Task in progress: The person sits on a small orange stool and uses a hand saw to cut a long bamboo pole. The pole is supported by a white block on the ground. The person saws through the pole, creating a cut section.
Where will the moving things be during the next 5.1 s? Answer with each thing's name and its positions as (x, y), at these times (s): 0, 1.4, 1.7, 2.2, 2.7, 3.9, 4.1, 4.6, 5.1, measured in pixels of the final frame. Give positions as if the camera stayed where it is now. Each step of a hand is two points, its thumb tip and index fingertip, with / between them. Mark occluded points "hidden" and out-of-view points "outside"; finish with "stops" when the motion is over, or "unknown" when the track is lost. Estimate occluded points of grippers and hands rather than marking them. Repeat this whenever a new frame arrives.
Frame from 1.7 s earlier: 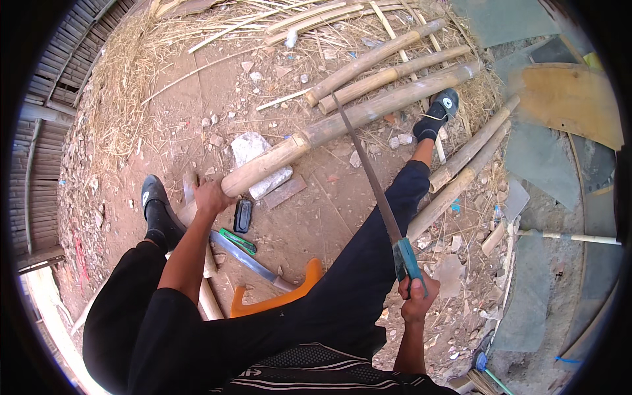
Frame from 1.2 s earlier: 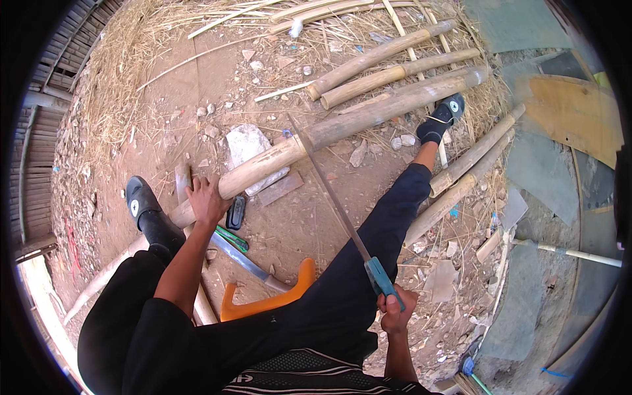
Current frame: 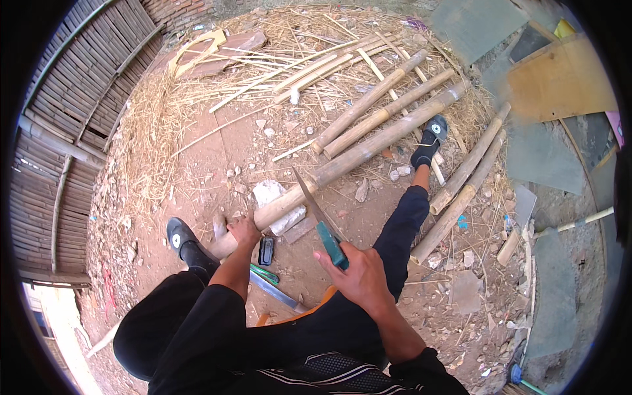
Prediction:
hand saw with teal handle: (318, 212) (265, 230) (263, 221) (248, 203) (265, 236) (261, 234) (248, 209) (250, 225) (267, 224)
long bamboo pole: (284, 204) (251, 212) (250, 208) (242, 209) (251, 219) (243, 212) (240, 208) (242, 209) (253, 212)
left hand: (258, 234)/(249, 213) (230, 233)/(227, 224) (233, 232)/(228, 222) (225, 229)/(223, 221) (232, 239)/(229, 228) (221, 235)/(222, 224) (219, 233)/(219, 224) (225, 230)/(221, 222) (232, 233)/(230, 223)
right hand: (332, 253)/(352, 266) (276, 260)/(283, 271) (279, 248)/(284, 264) (265, 226)/(275, 239) (279, 269)/(286, 283) (272, 265)/(278, 279) (263, 242)/(270, 256) (261, 261)/(269, 267) (282, 259)/(285, 266)

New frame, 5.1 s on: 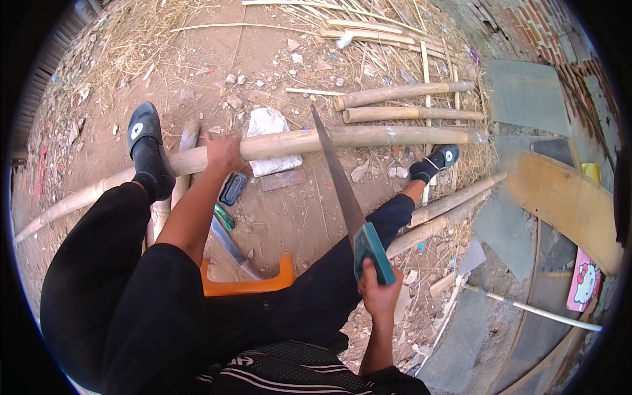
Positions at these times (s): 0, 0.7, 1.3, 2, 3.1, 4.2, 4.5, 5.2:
hand saw with teal handle: (344, 191) (314, 139) (322, 174) (329, 195) (309, 141) (320, 147) (333, 171) (360, 164)
long bamboo pole: (282, 144) (266, 111) (267, 136) (278, 149) (267, 131) (277, 142) (280, 141) (288, 141)
left hand: (234, 163)/(234, 144) (218, 142)/(219, 124) (221, 158)/(221, 142) (229, 162)/(227, 145) (222, 155)/(219, 136) (232, 167)/(229, 143) (238, 163)/(232, 139) (248, 163)/(243, 128)
right hand: (361, 258)/(359, 268) (332, 213)/(328, 220) (344, 246)/(340, 253) (341, 243)/(341, 250) (321, 212)/(320, 212) (331, 219)/(334, 231) (342, 244)/(344, 253) (387, 230)/(383, 240)

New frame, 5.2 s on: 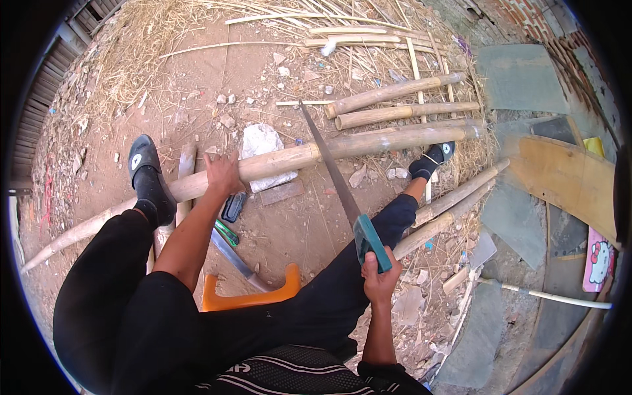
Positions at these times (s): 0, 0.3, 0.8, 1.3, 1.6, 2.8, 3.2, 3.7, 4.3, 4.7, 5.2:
hand saw with teal handle: (340, 185) (348, 203) (332, 212) (337, 210) (328, 232) (308, 201) (314, 219) (299, 201) (293, 196) (288, 211) (288, 209)
long bamboo pole: (276, 163) (281, 157) (280, 169) (285, 161) (270, 162) (259, 158) (270, 176) (256, 162) (257, 165) (249, 177) (256, 181)
left hand: (239, 187)/(232, 154) (245, 188)/(236, 161) (241, 189)/(240, 172) (241, 188)/(240, 168) (231, 191)/(229, 171) (216, 186)/(216, 167) (230, 197)/(228, 178) (215, 185)/(212, 166) (221, 193)/(215, 174) (213, 202)/(210, 185) (218, 205)/(218, 189)
right hand: (368, 249)/(367, 258) (372, 281)/(371, 288) (348, 266)/(349, 279) (346, 272)/(345, 286) (349, 298)/(346, 309) (337, 268)/(332, 290) (332, 275)/(332, 294) (319, 274)/(320, 293) (315, 256)/(317, 278) (310, 269)/(312, 290) (311, 266)/(313, 286)

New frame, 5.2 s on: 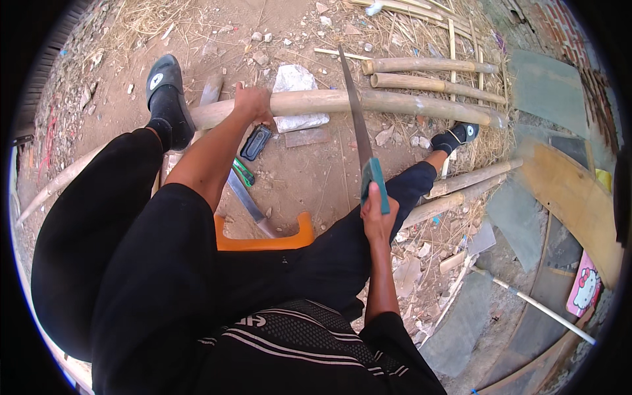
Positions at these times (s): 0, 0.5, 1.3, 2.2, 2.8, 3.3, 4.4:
hand saw with teal handle: (359, 127) (363, 160) (391, 164) (395, 110) (479, 127) (505, 192) (424, 184)
long bamboo pole: (309, 102) (309, 97) (327, 97) (337, 91) (352, 88) (396, 103) (342, 100)
left hand: (260, 121)/(261, 104) (266, 112)/(266, 95) (279, 113)/(276, 93) (294, 112)/(291, 93) (309, 94)/(311, 80) (359, 111)/(368, 89) (296, 122)/(297, 87)
right hand: (377, 194)/(370, 220) (378, 218)/(369, 239) (408, 228)/(396, 249) (403, 160)/(402, 186) (509, 188)/(491, 202) (503, 247)/(494, 252) (430, 264)/(422, 275)

